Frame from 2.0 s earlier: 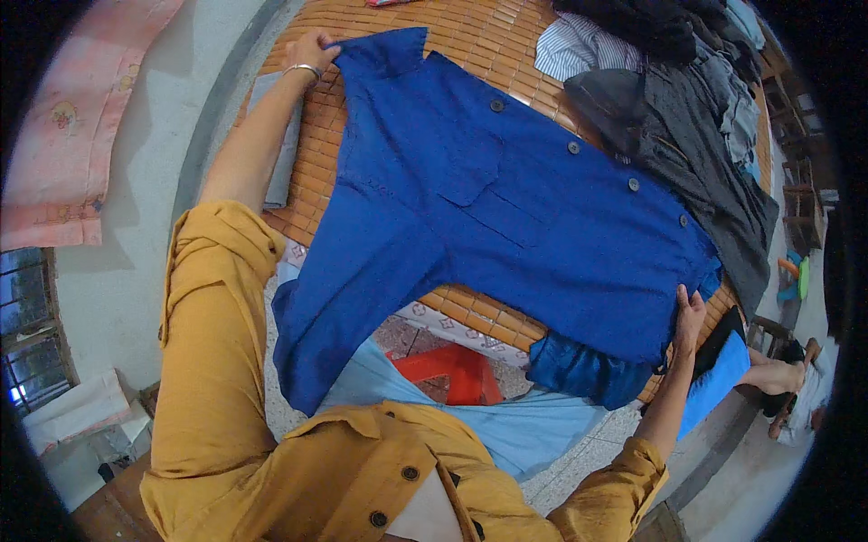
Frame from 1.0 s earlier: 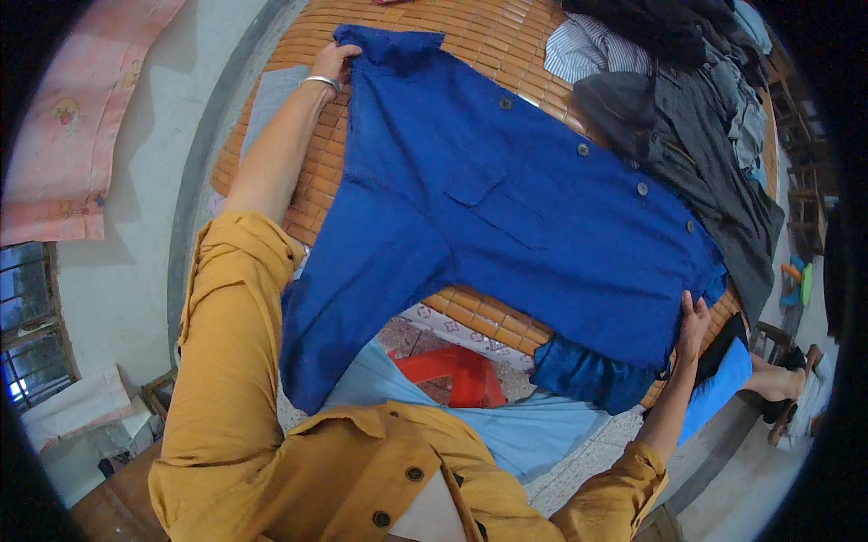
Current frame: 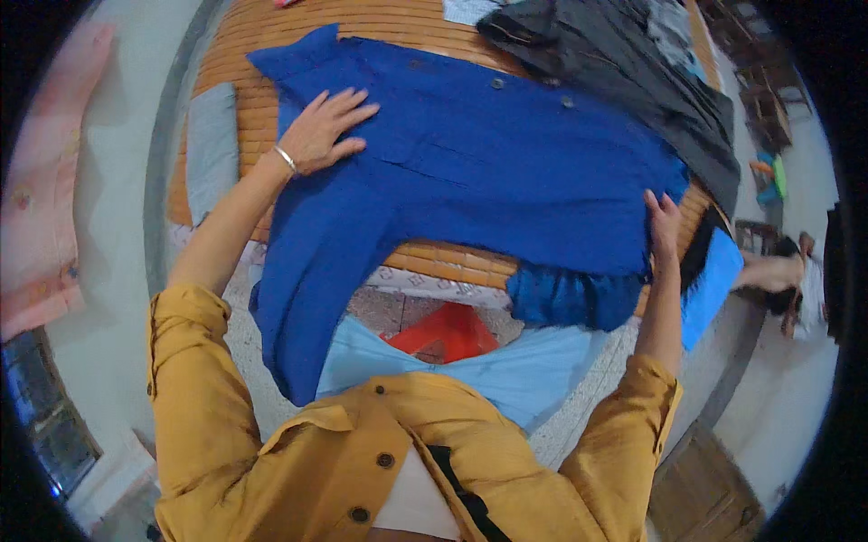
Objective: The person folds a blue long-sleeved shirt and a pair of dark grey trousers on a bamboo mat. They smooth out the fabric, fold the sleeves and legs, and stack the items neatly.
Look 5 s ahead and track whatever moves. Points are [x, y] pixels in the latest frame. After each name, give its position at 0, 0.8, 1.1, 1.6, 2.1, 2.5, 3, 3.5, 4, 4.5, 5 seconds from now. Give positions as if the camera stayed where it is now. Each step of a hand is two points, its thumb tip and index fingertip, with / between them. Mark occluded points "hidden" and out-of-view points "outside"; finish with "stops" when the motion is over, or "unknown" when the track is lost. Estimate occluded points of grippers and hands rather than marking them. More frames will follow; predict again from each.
blue long-sleeved shirt: [454, 163] [426, 169] [408, 172] [377, 259] [402, 279] [446, 175] [455, 176] [453, 162] [464, 161] [468, 166] [433, 178]
left hand: [353, 133]/[366, 97] [293, 362]/[265, 320] [287, 368]/[275, 343] [234, 388]/[225, 323] [209, 277]/[234, 211] [331, 191]/[317, 159] [332, 186]/[329, 170] [335, 111]/[334, 89] [419, 216]/[430, 188] [407, 234]/[438, 205] [335, 311]/[305, 256]
right hand: [648, 193]/[647, 189] [520, 236]/[541, 197] [434, 234]/[426, 198] [334, 385]/[334, 342] [373, 373]/[335, 343] [593, 223]/[566, 206] [624, 171]/[639, 170] [680, 167]/[685, 166] [643, 187]/[655, 189] [671, 183]/[679, 181] [563, 194]/[584, 163]

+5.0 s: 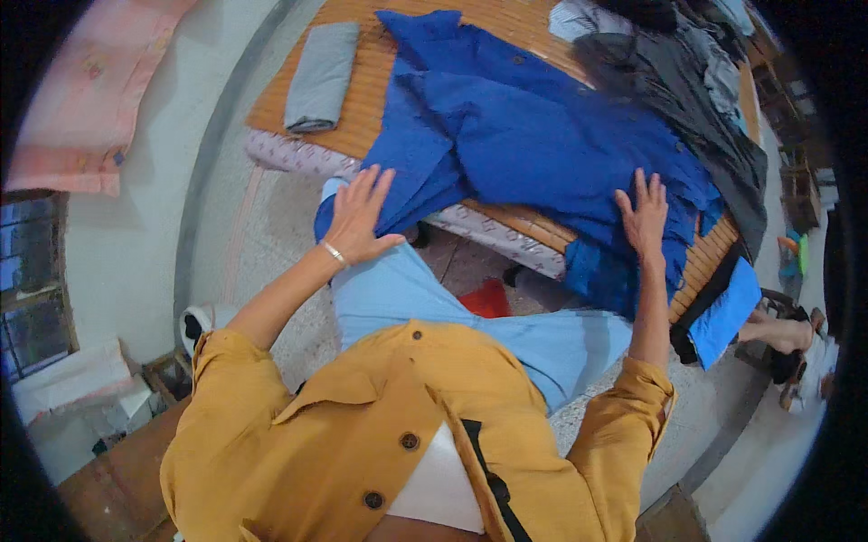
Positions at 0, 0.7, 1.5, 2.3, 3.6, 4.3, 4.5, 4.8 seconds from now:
blue long-sleeved shirt: [522, 142] [525, 140] [555, 139] [558, 146] [543, 137] [548, 139] [551, 140] [556, 146]
left hand: [400, 240]/[393, 176] [360, 242]/[352, 252] [437, 127]/[435, 115] [439, 92]/[435, 93] [441, 116]/[439, 102] [430, 85]/[427, 80] [426, 76]/[423, 70] [475, 132]/[479, 100]
right hand: [620, 191]/[640, 168] [368, 300]/[365, 274] [647, 226]/[616, 204] [670, 216]/[671, 225] [600, 198]/[607, 187] [478, 208]/[476, 199] [475, 216]/[474, 202] [574, 160]/[597, 136]

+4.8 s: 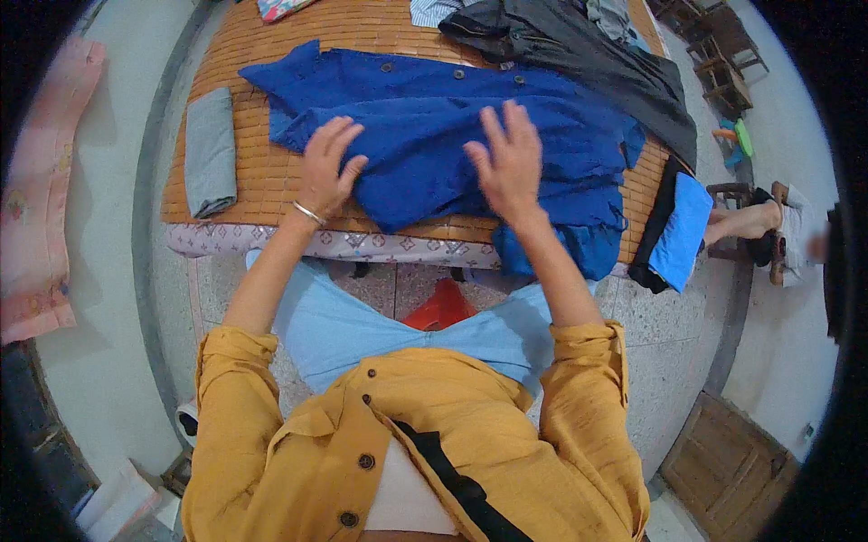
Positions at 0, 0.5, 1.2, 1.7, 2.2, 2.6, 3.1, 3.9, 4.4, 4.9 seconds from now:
blue long-sleeved shirt: [448, 142] [445, 139] [453, 138] [501, 130] [511, 143] [461, 155] [392, 169] [395, 174] [411, 166] [411, 178]
left hand: [364, 158]/[358, 125] [346, 162]/[314, 138] [307, 116]/[308, 116] [492, 118]/[484, 83] [422, 160]/[391, 131] [375, 228]/[339, 196] [367, 252]/[377, 245] [413, 247]/[426, 242] [368, 269]/[394, 220] [347, 266]/[374, 233]
right hand: [470, 150]/[486, 116] [525, 144]/[555, 118] [381, 149]/[395, 113] [445, 142]/[424, 126] [450, 149]/[427, 136] [377, 187]/[352, 185] [388, 227]/[379, 224] [466, 270]/[446, 208] [473, 255]/[440, 236] [475, 257]/[435, 246]

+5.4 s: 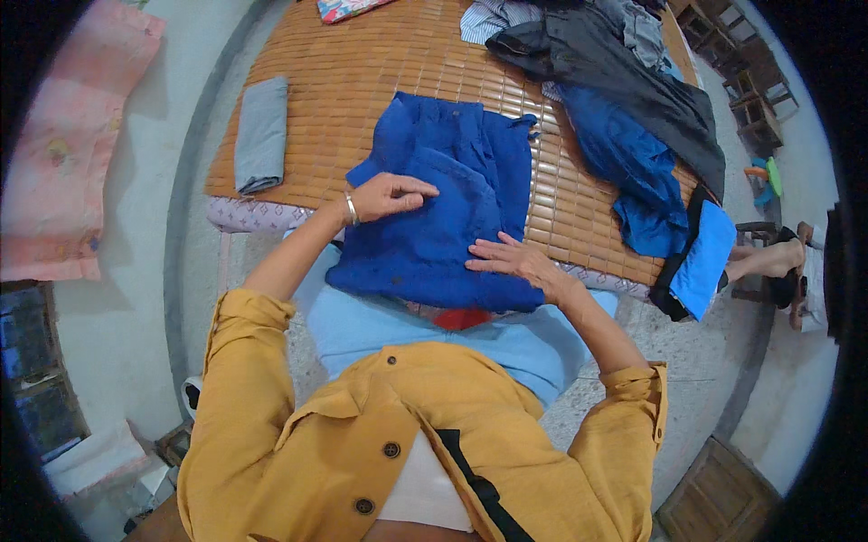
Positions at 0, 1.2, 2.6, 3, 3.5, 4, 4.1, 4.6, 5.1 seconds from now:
blue long-sleeved shirt: [441, 210] [448, 146] [405, 58] [419, 137] [420, 209] [420, 209] [420, 209] [405, 145] [337, 149]
folded light grey garment: [262, 134] [262, 134] [262, 134] [264, 134] [278, 135] [399, 90] [418, 94] [444, 143] [307, 139]
left hand: [418, 203]/[431, 197] [383, 184]/[359, 170] [356, 211]/[380, 207] [271, 167]/[238, 167] [280, 153]/[276, 153] [390, 136]/[399, 113] [422, 145]/[420, 121] [433, 180]/[388, 148] [277, 163]/[258, 131]
right hand: [495, 287]/[474, 261] [515, 161]/[540, 146] [447, 114]/[431, 67] [438, 195]/[411, 170] [439, 221]/[418, 190] [442, 90]/[441, 67] [446, 104]/[464, 68] [465, 175]/[499, 150] [510, 180]/[522, 160]

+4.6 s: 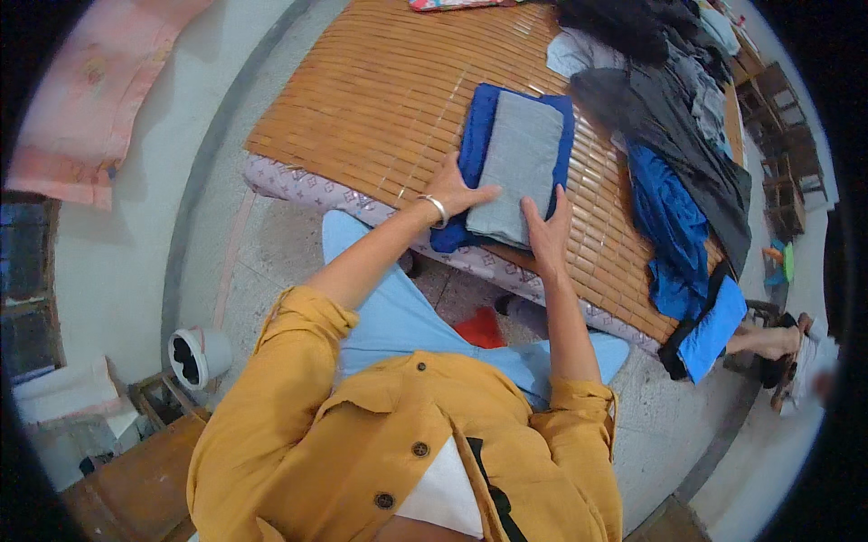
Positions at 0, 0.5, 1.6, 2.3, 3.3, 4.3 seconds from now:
blue long-sleeved shirt: [479, 156] [403, 138] [347, 107] stops
folded light grey garment: [518, 165] [379, 119] [310, 101] stops
dark grey trousers: [681, 138] [681, 138] [691, 151] [726, 175] [666, 200] [547, 208]
left hand: [496, 197]/[455, 152] [335, 136]/[323, 97] [477, 186]/[484, 154] [559, 201]/[564, 134] [555, 288]/[565, 278] [417, 245]/[386, 208]
right hand: [527, 200]/[562, 185] [565, 215]/[579, 199] [607, 116]/[634, 116] [663, 206]/[670, 174] [719, 174]/[725, 165] [612, 212]/[623, 208]

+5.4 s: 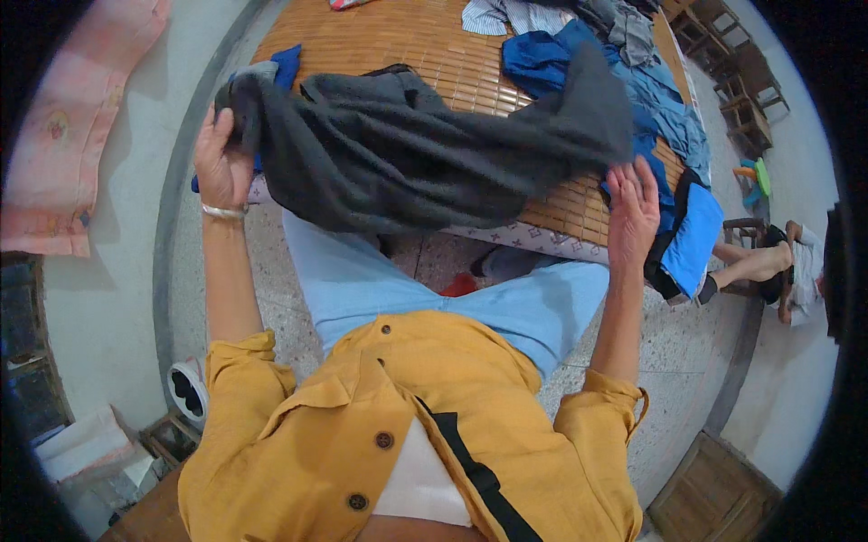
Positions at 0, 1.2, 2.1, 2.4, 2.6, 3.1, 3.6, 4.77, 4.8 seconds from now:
dark grey trousers: [414, 156] [430, 159] [427, 170] [428, 165] [429, 162] [485, 191] [430, 197] [424, 193] [424, 192]
left hand: [233, 113]/[241, 89] [367, 166]/[364, 157] [315, 159]/[323, 149] [349, 166]/[333, 153] [352, 172]/[340, 152] [320, 202]/[313, 165] [294, 177]/[283, 163] [260, 180]/[269, 159] [259, 179]/[269, 157]
right hand: [625, 179]/[626, 163] [570, 237]/[571, 233] [589, 246]/[590, 243] [577, 186]/[583, 177] [540, 161]/[558, 131] [682, 119]/[711, 128] [616, 177]/[628, 162] [639, 226]/[638, 211] [644, 222]/[641, 208]

